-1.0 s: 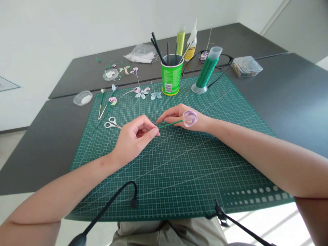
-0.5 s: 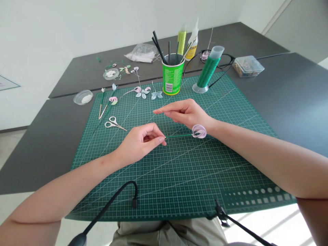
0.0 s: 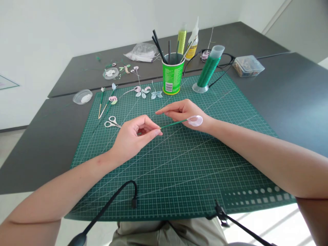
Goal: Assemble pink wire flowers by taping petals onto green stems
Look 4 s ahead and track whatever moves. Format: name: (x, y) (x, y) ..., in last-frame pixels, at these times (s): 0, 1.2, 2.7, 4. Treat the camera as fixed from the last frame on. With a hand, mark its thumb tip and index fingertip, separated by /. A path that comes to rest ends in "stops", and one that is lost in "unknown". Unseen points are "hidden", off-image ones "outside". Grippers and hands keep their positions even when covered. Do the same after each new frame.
pink wire flower on green-wrapped stem: (179, 122) (161, 105) (154, 102) (175, 135)
left hand: (160, 131)/(157, 133) (155, 119)/(150, 119) (152, 117)/(149, 122) (158, 135)/(158, 137)
right hand: (166, 114)/(156, 117) (159, 119)/(155, 114) (160, 125)/(155, 128) (167, 104)/(156, 108)

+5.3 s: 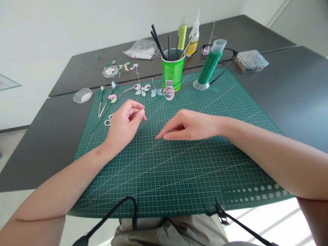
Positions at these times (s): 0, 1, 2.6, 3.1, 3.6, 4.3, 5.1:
pink wire flower on green-wrapped stem: (155, 102) (174, 129) (137, 86) (151, 96) (158, 103) (156, 101) (169, 120)
left hand: (142, 111)/(142, 111) (159, 132)/(158, 135) (135, 105)/(137, 101) (147, 112)/(147, 111) (154, 118)/(152, 118) (151, 116)/(151, 116) (156, 131)/(157, 135)
right hand: (164, 141)/(159, 143) (207, 77)/(185, 87) (260, 160)/(264, 177) unknown

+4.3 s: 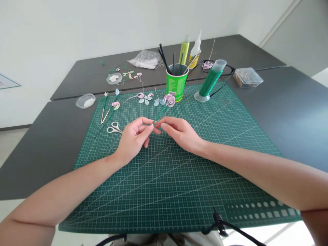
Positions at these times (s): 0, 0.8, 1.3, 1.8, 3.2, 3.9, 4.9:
pink wire flower on green-wrapped stem: (161, 113) (174, 131) (182, 143) (181, 138) (170, 121) (174, 128) (169, 121)
left hand: (156, 127)/(155, 127) (160, 141)/(160, 145) (163, 145)/(162, 149) (161, 140)/(161, 143) (157, 130)/(156, 133) (162, 134)/(159, 136) (158, 129)/(154, 131)
right hand: (159, 126)/(156, 132) (164, 130)/(157, 135) (164, 116)/(159, 117) (162, 123)/(158, 125) (167, 118)/(161, 118) (164, 121)/(160, 122) (163, 124)/(163, 130)

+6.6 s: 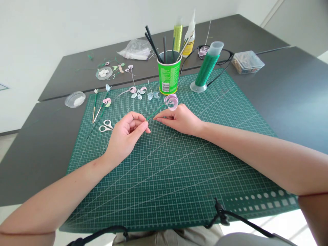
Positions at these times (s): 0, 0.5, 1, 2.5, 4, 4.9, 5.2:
pink wire flower on green-wrapped stem: (158, 113) (159, 113) (154, 108) (151, 107) (157, 112) stops
left hand: (148, 123)/(145, 124) (147, 121)/(147, 126) (145, 120)/(144, 123) (148, 118)/(149, 120) (147, 123)/(152, 116) (149, 123)/(152, 131) (151, 125)/(153, 134)
right hand: (158, 119)/(152, 120) (157, 120)/(152, 122) (157, 122)/(154, 124) (164, 105)/(167, 105) (156, 124)/(149, 126) stops

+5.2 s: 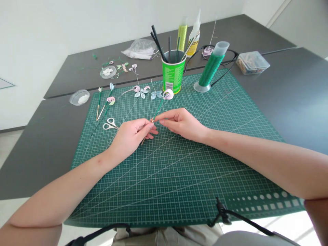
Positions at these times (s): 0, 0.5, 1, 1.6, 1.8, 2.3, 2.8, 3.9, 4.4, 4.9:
pink wire flower on green-wrapped stem: (159, 109) (158, 109) (163, 111) (166, 114) (163, 112) (161, 109) (162, 113) stops
pink crescent petal on wire: (147, 88) (147, 88) (147, 88) (147, 88) (147, 88) (147, 88) (147, 88) (147, 88) (149, 88) (151, 97)
left hand: (155, 123)/(156, 132) (159, 125)/(154, 132) (163, 127)/(153, 132) (163, 132)/(156, 135) (163, 131)/(154, 134) (163, 127)/(151, 131) (166, 129)/(149, 132) (129, 94)/(142, 94) (144, 83)/(152, 88) (147, 109)/(146, 108)
right hand: (159, 122)/(151, 124) (159, 122)/(152, 126) (158, 123)/(154, 129) (157, 124)/(157, 124) (156, 123)/(156, 125) (155, 123)/(155, 125) (153, 127)/(158, 127) (151, 128)/(159, 127) (150, 130)/(160, 127) (150, 127)/(159, 127)

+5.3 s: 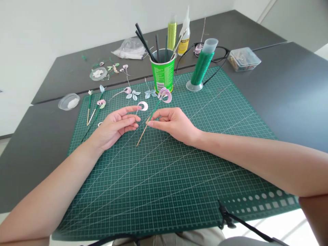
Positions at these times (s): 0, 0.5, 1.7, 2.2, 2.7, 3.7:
pink wire flower on green-wrapped stem: (154, 111) (154, 110) (149, 114) (142, 132) (141, 130) (141, 147)
pink crescent petal on wire: (143, 106) (145, 115) (135, 116) (128, 126) (119, 116) (142, 122)
left hand: (139, 119)/(140, 108) (144, 128)/(146, 127) (142, 126)/(137, 126) (140, 126)/(134, 126) (134, 119)/(130, 120) (135, 123)/(134, 126)
right hand: (142, 125)/(152, 127) (142, 123)/(153, 124) (142, 134)/(150, 131) (140, 151)/(148, 146) (141, 149)/(146, 145) (145, 162)/(150, 161)

